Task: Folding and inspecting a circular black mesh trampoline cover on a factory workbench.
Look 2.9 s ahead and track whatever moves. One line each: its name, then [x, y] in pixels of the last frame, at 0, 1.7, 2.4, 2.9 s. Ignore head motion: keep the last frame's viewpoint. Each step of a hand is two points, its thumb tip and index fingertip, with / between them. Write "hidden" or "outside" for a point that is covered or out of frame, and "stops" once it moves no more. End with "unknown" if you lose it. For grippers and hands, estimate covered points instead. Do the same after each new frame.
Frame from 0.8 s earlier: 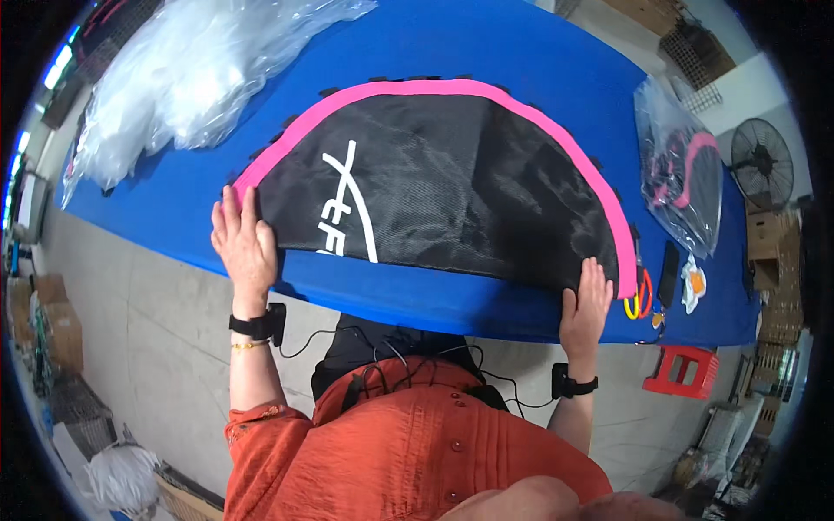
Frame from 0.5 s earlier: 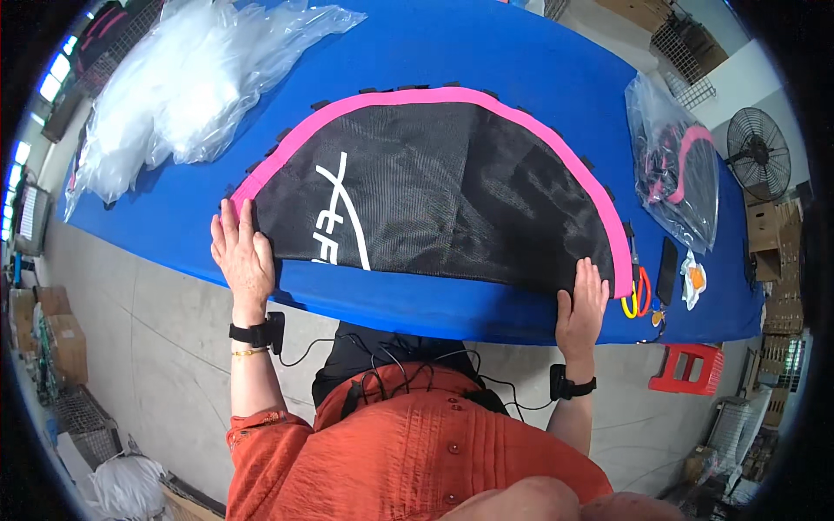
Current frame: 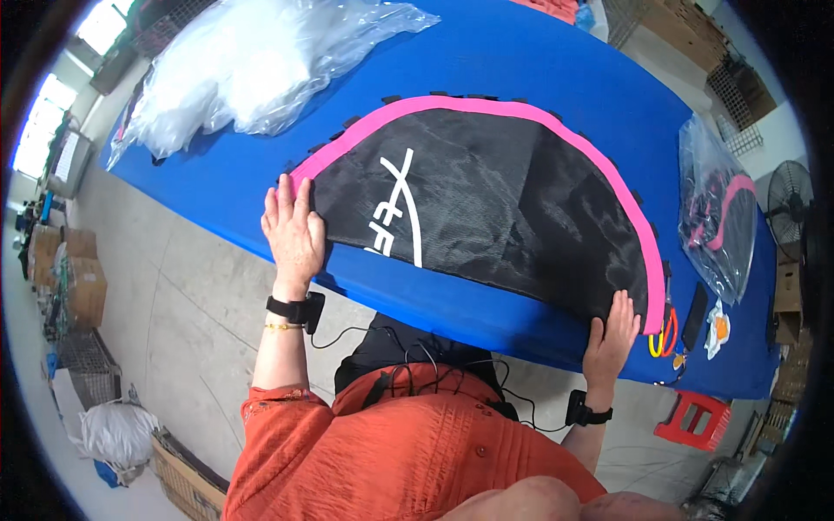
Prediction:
black mesh trampoline cover with pink trim: [485, 198] [498, 210] stops
left hand: [311, 216]/[304, 180] [475, 290]/[492, 272] stops
right hand: [596, 316]/[618, 292] [594, 314]/[617, 290] [538, 299]/[545, 285] [523, 288]/[528, 290]

